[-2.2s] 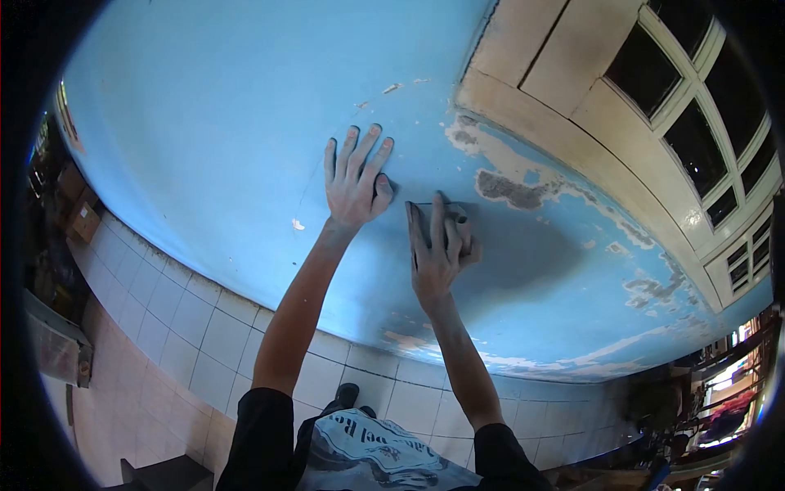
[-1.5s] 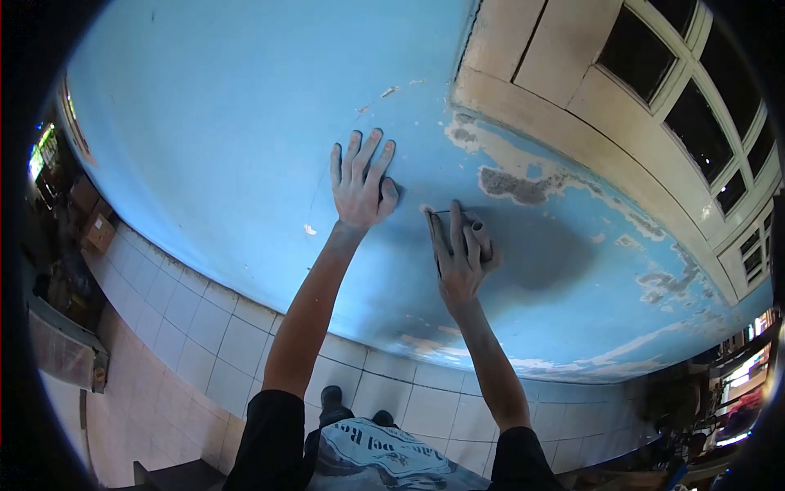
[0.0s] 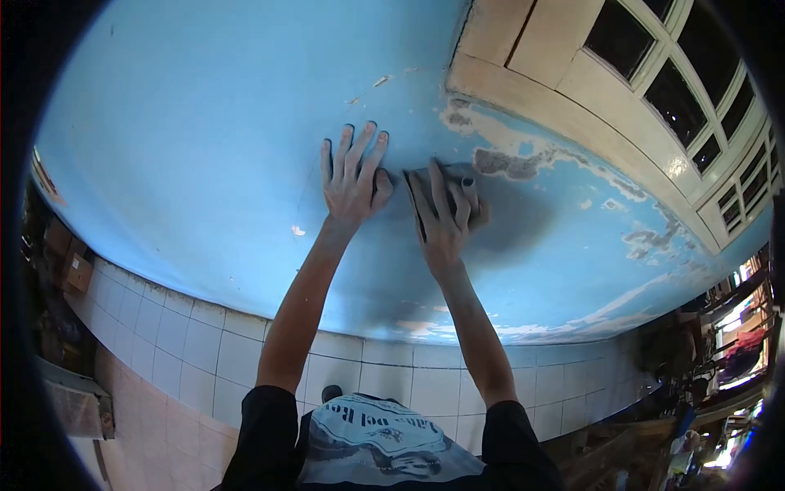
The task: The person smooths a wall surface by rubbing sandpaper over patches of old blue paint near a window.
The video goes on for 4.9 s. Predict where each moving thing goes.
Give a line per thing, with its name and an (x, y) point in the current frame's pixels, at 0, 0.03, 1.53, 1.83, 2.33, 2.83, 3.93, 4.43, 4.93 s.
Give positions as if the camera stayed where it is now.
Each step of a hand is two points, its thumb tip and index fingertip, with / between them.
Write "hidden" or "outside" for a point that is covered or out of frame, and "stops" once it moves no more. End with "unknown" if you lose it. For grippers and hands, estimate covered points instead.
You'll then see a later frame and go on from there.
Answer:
folded gray sandpaper sheet: (442, 196) (441, 194) (380, 199) (368, 180) (398, 124) (407, 121) (458, 135) (417, 152) (364, 134)
left hand: (377, 170)/(383, 135) (374, 170)/(382, 136) (298, 142)/(308, 105) (299, 146)/(306, 104) (300, 147)/(305, 106) (300, 146)/(307, 107) (306, 151)/(305, 107) (302, 150)/(308, 109) (235, 140)/(229, 105)
right hand: (419, 203)/(420, 184) (419, 203)/(419, 184) (357, 215)/(354, 192) (342, 195)/(339, 164) (353, 155)/(355, 122) (360, 149)/(359, 113) (403, 150)/(443, 119) (383, 171)/(403, 136) (348, 156)/(339, 125)

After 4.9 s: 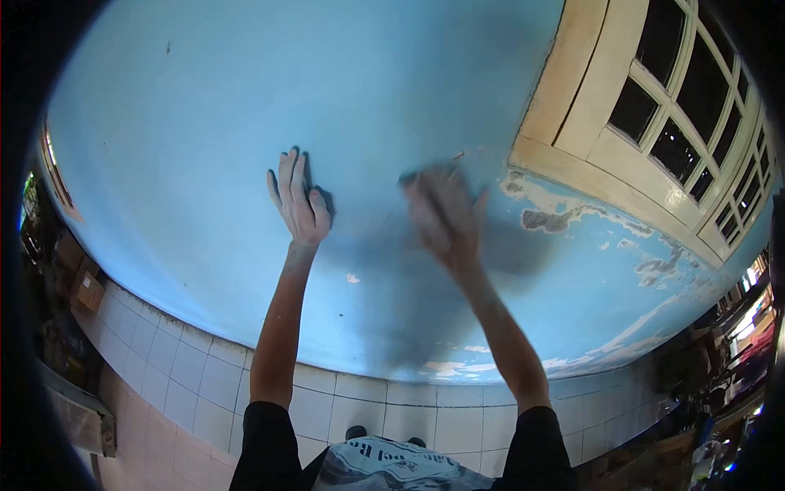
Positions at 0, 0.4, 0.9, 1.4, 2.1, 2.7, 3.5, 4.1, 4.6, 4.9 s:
folded gray sandpaper sheet: (434, 196) (378, 236) (388, 239) (383, 239) (511, 96) (471, 109) (383, 251) (421, 271) (441, 285) (456, 278)
left hand: (315, 192)/(306, 157) (315, 196)/(308, 158) (312, 199)/(312, 161) (316, 198)/(312, 160) (319, 197)/(312, 159) (318, 194)/(314, 158) (320, 194)/(311, 159) (321, 195)/(312, 159) (323, 194)/(310, 159) (361, 215)/(354, 178)
right hand: (417, 214)/(416, 188) (376, 247)/(363, 226) (382, 239)/(378, 217) (379, 242)/(375, 216) (466, 121)/(492, 84) (430, 146)/(445, 107) (385, 255)/(365, 239) (418, 275)/(403, 260) (429, 293)/(430, 268) (437, 297)/(447, 267)

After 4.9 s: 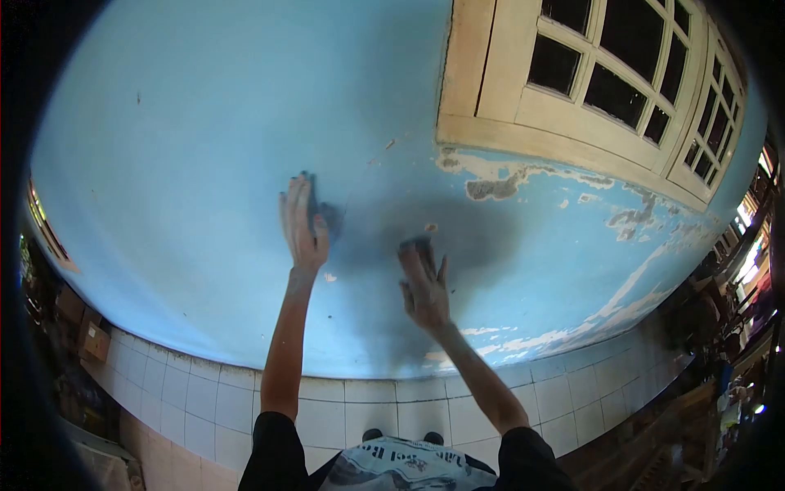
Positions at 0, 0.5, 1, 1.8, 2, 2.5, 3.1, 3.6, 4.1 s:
folded gray sandpaper sheet: (417, 258) (398, 233) (398, 251) (394, 224) (403, 225) (412, 222) (403, 129) (411, 139) (388, 151)
left hand: (316, 212)/(305, 182) (408, 250)/(393, 220) (394, 260)/(387, 236) (400, 229)/(377, 211) (417, 227)/(391, 205) (430, 224)/(404, 204) (437, 143)/(404, 116) (451, 158)/(421, 131) (424, 157)/(386, 134)
right hand: (404, 279)/(406, 249) (394, 253)/(395, 223) (418, 300)/(405, 277) (497, 191)/(483, 164) (498, 188)/(485, 165) (499, 192)/(484, 164) (495, 196)/(483, 165) (494, 197)/(484, 166) (498, 191)/(486, 166)

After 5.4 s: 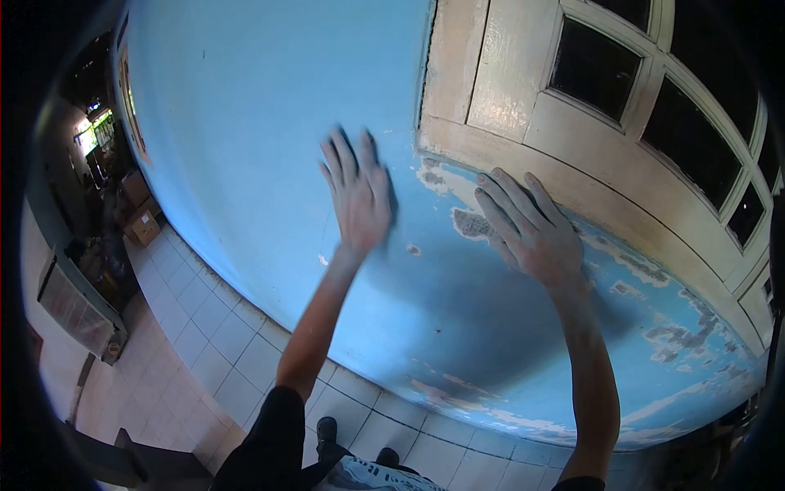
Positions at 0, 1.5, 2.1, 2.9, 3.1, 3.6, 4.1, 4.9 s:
folded gray sandpaper sheet: (355, 163) (393, 205) (378, 189) (368, 194) (365, 189) (392, 182) (392, 215) (410, 223)
left hand: (392, 179)/(370, 140) (417, 235)/(414, 196) (404, 221)/(388, 174) (383, 217)/(364, 169) (385, 225)/(367, 170) (407, 219)/(387, 164) (410, 235)/(398, 185) (430, 256)/(415, 201)
right hand: (492, 235)/(482, 195) (491, 238)/(486, 196) (493, 239)/(486, 196) (514, 225)/(493, 195) (513, 226)/(495, 196) (523, 217)/(516, 178) (532, 217)/(530, 176) (536, 220)/(532, 184)

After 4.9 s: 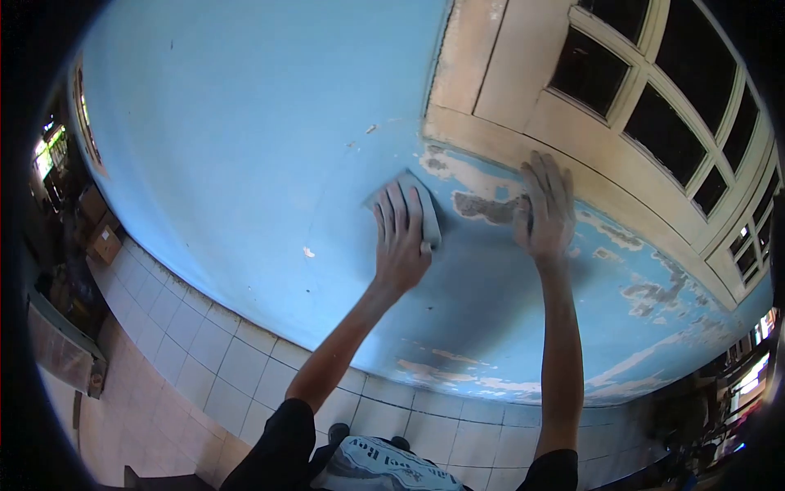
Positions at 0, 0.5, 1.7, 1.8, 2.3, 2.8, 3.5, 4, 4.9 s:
folded gray sandpaper sheet: (406, 207) (390, 170) (403, 217) (389, 161) (394, 163) (429, 168) (462, 241) (399, 187) (473, 169)
left hand: (426, 237)/(411, 186) (428, 202)/(402, 161) (430, 228)/(407, 193) (426, 186)/(395, 146) (425, 200)/(407, 156) (469, 209)/(434, 161) (470, 261)/(460, 224) (435, 201)/(398, 173) (514, 206)/(479, 162)
right hand: (530, 199)/(527, 167) (566, 232)/(564, 205) (570, 233)/(569, 204) (570, 233)/(569, 204) (568, 234)/(566, 205) (568, 236)/(566, 207) (568, 238)/(567, 207) (567, 239)/(568, 208) (572, 240)/(573, 210)

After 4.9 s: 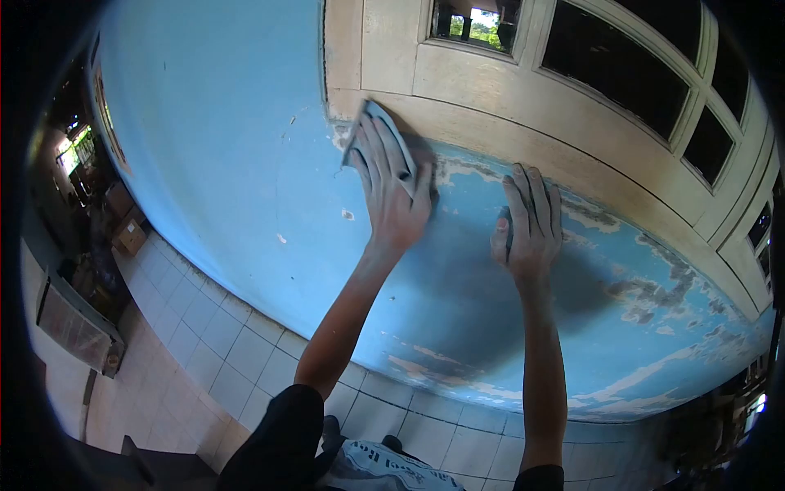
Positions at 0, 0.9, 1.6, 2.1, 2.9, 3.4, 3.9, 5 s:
folded gray sandpaper sheet: (379, 144) (289, 150) (338, 198) (307, 184) (325, 214) (401, 226) (427, 234) (338, 202)
left hand: (436, 179)/(384, 136) (324, 152)/(284, 139) (361, 203)/(322, 173) (333, 186)/(294, 160) (351, 213)/(314, 184) (433, 245)/(398, 206) (460, 253)/(429, 212) (372, 215)/(334, 189)

